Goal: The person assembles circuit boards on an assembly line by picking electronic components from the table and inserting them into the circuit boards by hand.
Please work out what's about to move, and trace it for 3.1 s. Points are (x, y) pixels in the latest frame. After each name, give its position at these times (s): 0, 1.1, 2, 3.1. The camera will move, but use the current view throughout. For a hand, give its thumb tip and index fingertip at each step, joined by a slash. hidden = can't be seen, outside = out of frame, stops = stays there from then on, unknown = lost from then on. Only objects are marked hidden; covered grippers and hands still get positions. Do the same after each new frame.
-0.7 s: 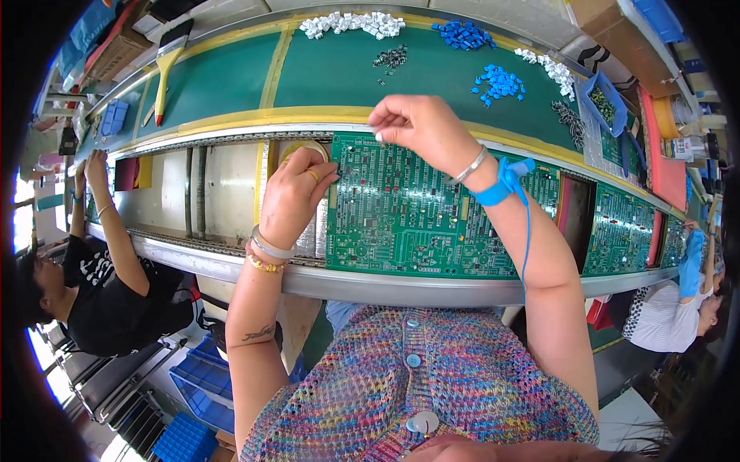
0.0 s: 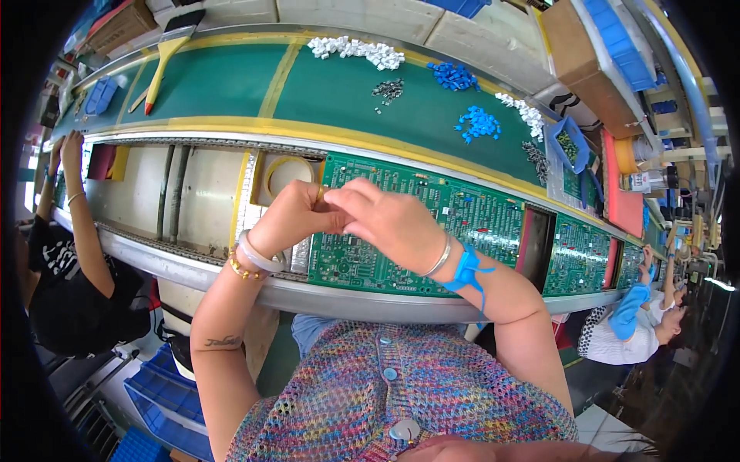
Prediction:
small white component: hidden (401, 76) (357, 171) (354, 174)
left hand: (349, 216)/(347, 213) (331, 181)/(333, 175) (306, 161)/(303, 158) (321, 177)/(313, 180)
right hand: (352, 230)/(333, 197) (401, 78)/(406, 73) (362, 174)/(365, 171) (359, 175)/(364, 171)

